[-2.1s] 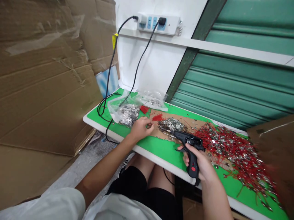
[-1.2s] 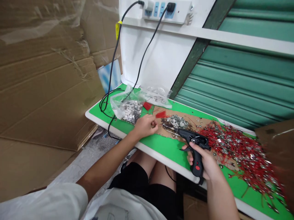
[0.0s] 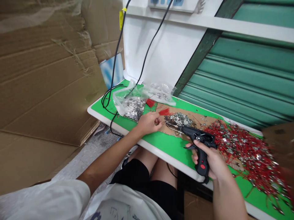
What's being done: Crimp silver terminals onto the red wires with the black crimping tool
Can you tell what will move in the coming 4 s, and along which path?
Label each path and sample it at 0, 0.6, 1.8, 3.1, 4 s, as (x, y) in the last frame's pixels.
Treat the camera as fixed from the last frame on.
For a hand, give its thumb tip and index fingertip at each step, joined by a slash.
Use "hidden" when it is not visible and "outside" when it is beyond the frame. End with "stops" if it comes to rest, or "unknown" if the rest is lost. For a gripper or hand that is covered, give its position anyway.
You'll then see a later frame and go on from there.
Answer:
black pistol-grip tool with red button: (201, 145) (202, 145) (218, 152) (232, 158) (244, 161)
left hand: (160, 123)/(158, 124) (160, 123)/(158, 124) (160, 123)/(159, 123) (161, 123)/(159, 123) (183, 122)/(186, 120)
right hand: (192, 140)/(188, 144) (193, 140)/(188, 140) (218, 149)/(208, 143) (236, 157)/(225, 148) (246, 161)/(237, 153)

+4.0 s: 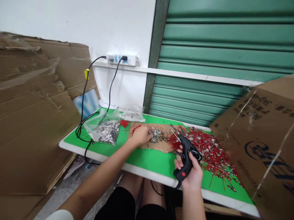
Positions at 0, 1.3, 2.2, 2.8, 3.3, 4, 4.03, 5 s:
black pistol-grip tool with red button: (188, 153) (186, 153) (185, 152) (183, 151) (179, 151) (165, 150) stops
left hand: (150, 133)/(153, 131) (141, 136)/(142, 137) (136, 128)/(134, 130) (136, 137)/(136, 138) stops
right hand: (188, 152)/(184, 148) (187, 151)/(181, 147) (185, 150)/(181, 146) (184, 150)/(179, 146) (180, 149)/(175, 145) (159, 147)/(157, 149) (159, 146)/(157, 150) (158, 147)/(158, 153)

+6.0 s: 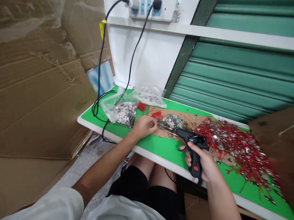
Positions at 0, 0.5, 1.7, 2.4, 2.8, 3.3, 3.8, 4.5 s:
black pistol-grip tool with red button: (194, 147) (193, 147) (195, 146) (216, 155) (219, 156) (224, 157) (238, 161) (240, 163)
short red wire: (157, 123) (157, 123) (157, 123) (158, 122) (158, 122) (158, 123) (176, 122) hidden
left hand: (155, 126)/(155, 126) (155, 126)/(155, 126) (156, 126)/(156, 126) (156, 126)/(156, 126) (156, 126)/(156, 126) (157, 126)/(157, 125) (177, 123)/(175, 124) (182, 125)/(184, 122)
right hand: (187, 142)/(182, 148) (187, 142)/(181, 147) (187, 141)/(181, 146) (216, 152)/(205, 146) (218, 154)/(207, 147) (227, 158)/(215, 148) (244, 164)/(230, 153) (243, 163)/(232, 155)

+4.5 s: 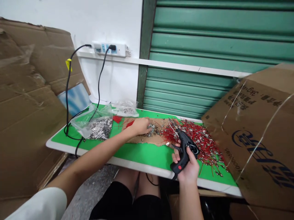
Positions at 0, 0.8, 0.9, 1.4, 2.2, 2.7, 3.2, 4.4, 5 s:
black pistol-grip tool with red button: (186, 147) (182, 146) (182, 146) (181, 145) (177, 143) (176, 143) (176, 143) (170, 143) (159, 142)
short red wire: hidden hidden hidden hidden hidden (128, 123) (127, 123) (130, 130) (129, 130)
left hand: (150, 128)/(152, 126) (149, 126)/(146, 129) (148, 124)/(145, 127) (136, 131)/(138, 132) (135, 131)/(134, 132) (128, 125)/(128, 126) (126, 124)/(126, 124) (128, 133)/(130, 133) (128, 133)/(129, 133)
right hand: (186, 147)/(181, 143) (184, 146)/(177, 141) (184, 146)/(177, 142) (183, 146)/(177, 142) (178, 144)/(173, 140) (178, 143)/(173, 139) (177, 144)/(172, 139) (170, 141)/(166, 139) (153, 139)/(151, 144)

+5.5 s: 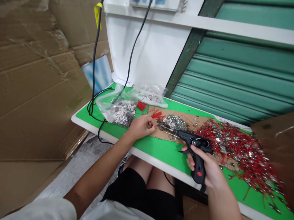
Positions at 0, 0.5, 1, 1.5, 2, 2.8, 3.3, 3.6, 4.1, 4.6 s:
black pistol-grip tool with red button: (197, 150) (195, 149) (195, 149) (195, 150) (195, 151) (196, 151) (197, 151) (198, 150) (197, 151) (209, 154)
right hand: (190, 146)/(184, 148) (189, 146)/(184, 149) (189, 145)/(184, 151) (188, 146)/(186, 154) (188, 146)/(184, 153) (188, 146)/(182, 150) (189, 146)/(182, 149) (190, 145)/(183, 148) (190, 145)/(183, 146) (206, 151)/(196, 144)

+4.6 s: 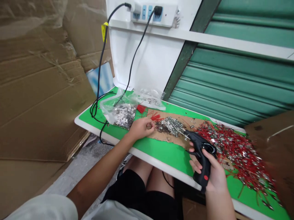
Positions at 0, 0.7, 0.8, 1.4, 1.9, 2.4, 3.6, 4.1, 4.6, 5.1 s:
black pistol-grip tool with red button: (202, 152) (214, 159) (215, 158) (222, 159) (238, 164) (230, 162) (225, 159) (224, 158) (222, 158) (208, 155)
short red wire: (155, 125) (156, 127) (155, 126) (154, 126) (186, 126) hidden hidden hidden hidden hidden
short red wire: hidden hidden hidden hidden hidden hidden hidden hidden (153, 116) (159, 120)
left hand: (153, 128)/(153, 128) (153, 129)/(153, 129) (153, 129)/(153, 129) (155, 129)/(154, 129) (188, 128)/(185, 128) (177, 138)/(177, 136) (162, 129)/(164, 130) (159, 124)/(158, 121) (152, 117)/(151, 118) (154, 119)/(153, 120)
right hand: (200, 149)/(191, 144) (214, 155)/(204, 148) (217, 157)/(206, 149) (226, 159)/(217, 151) (243, 169)/(236, 160) (235, 165)/(227, 157) (229, 162)/(220, 153) (227, 161)/(218, 151) (224, 159)/(217, 152) (207, 152)/(199, 146)

